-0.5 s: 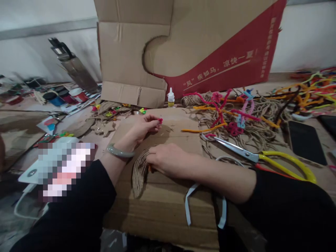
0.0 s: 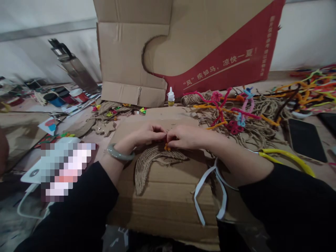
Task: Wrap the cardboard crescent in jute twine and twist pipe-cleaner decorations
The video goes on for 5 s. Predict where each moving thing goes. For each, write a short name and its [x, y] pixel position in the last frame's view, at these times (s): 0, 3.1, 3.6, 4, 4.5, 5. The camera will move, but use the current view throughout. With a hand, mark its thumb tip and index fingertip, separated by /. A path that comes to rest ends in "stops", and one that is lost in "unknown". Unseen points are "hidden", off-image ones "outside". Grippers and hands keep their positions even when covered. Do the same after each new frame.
dark brown pipe cleaner: hidden hidden outside [277, 83] [200, 107] [201, 113]
left hand: [167, 136]/[165, 139] [167, 127]/[165, 132] [168, 127]/[165, 132] [168, 127]/[166, 132] [159, 117]/[162, 124] [165, 124]/[163, 128]
right hand: [169, 143]/[168, 146] [287, 96]/[294, 92] [332, 63]/[333, 56] unknown

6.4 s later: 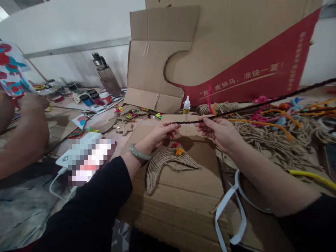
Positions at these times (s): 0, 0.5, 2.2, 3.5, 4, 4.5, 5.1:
dark brown pipe cleaner: [252, 106] [236, 119] [190, 134] [200, 136] [201, 136] [187, 130] [194, 133]
left hand: [180, 126]/[179, 129] [173, 121]/[175, 123] [173, 121]/[176, 125] [167, 118]/[170, 123] [168, 118]/[171, 123] [170, 119]/[174, 123] [172, 120]/[171, 124]
right hand: [200, 117]/[200, 119] [195, 124]/[193, 127] [195, 142]/[189, 128] [294, 89]/[302, 84] [244, 121]/[241, 120] [180, 131]/[172, 125] [188, 132]/[184, 129]

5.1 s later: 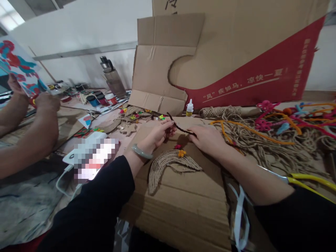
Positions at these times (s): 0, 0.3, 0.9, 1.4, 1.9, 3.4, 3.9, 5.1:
dark brown pipe cleaner: [197, 135] [222, 145] [225, 142] [225, 141] [223, 141] [222, 141] [224, 145] [225, 141]
left hand: [176, 122]/[174, 126] [180, 127]/[178, 131] [178, 126]/[178, 130] [185, 136]/[183, 138] [185, 135]/[183, 135] stops

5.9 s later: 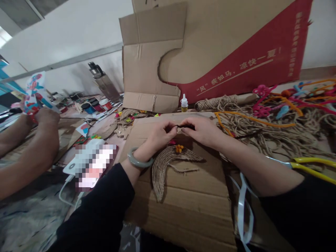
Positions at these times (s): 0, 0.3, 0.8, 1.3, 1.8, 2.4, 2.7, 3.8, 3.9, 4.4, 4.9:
dark brown pipe cleaner: [220, 130] [223, 133] [223, 133] [222, 134] [222, 134] [222, 135] [223, 132] [241, 119] [239, 115] [210, 122] [207, 129]
twine-wrapped cardboard crescent: [162, 160] [162, 160] [162, 160] [162, 160] [162, 160] [162, 160] [162, 160] [183, 161] [184, 162] [188, 163] [188, 163]
left hand: [176, 129]/[176, 131] [174, 125]/[173, 128] [177, 124]/[176, 127] [177, 125]/[175, 127] [178, 127]/[177, 129] [180, 131]/[181, 132] [178, 130]/[178, 132] [199, 124]/[198, 127] [196, 121]/[196, 124] [206, 127]/[205, 131] [207, 130]/[206, 134]
right hand: [184, 128]/[180, 128] [183, 127]/[181, 130] [184, 127]/[183, 131] [183, 128]/[183, 133] [184, 126]/[182, 130] [183, 126]/[181, 130] [184, 125]/[181, 121] [212, 157]/[214, 152] [214, 155]/[216, 149] [218, 123]/[211, 121] [211, 127]/[207, 128]

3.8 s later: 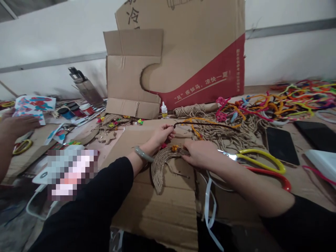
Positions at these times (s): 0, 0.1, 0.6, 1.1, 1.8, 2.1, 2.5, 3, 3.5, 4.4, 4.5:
dark brown pipe cleaner: [204, 123] [202, 120] [180, 126] [179, 131] [179, 130] [179, 130] [181, 134] [184, 143] [183, 142] [187, 153] [187, 154]
left hand: [174, 127]/[173, 130] [171, 125]/[171, 127] [177, 130]/[176, 133] [178, 133]/[178, 135] [177, 132]/[180, 130] [178, 131]/[179, 132] [179, 129]/[177, 130] [180, 133]/[178, 133] [176, 135]/[178, 133] stops
right hand: [184, 155]/[186, 151] [184, 153]/[187, 148] [185, 126]/[181, 124] [182, 129]/[180, 131] [182, 130]/[177, 132] [181, 129]/[178, 131] [180, 128]/[177, 130] [182, 130]/[181, 134] [180, 129]/[184, 133] [183, 133]/[181, 135] [184, 134]/[182, 137]

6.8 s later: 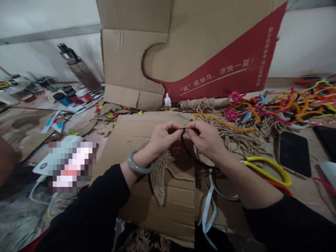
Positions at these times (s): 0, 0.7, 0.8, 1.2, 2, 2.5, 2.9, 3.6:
dark brown pipe cleaner: [191, 154] [193, 150] [194, 152] [185, 130] [185, 132] [197, 149] [190, 161] [160, 165]
right hand: [187, 130]/[184, 131] [183, 133]/[181, 136] [183, 133]/[180, 134] [187, 132]/[183, 134] [188, 133]/[184, 133] [188, 129]/[185, 132] [188, 135]/[181, 135] [188, 136]/[186, 139]

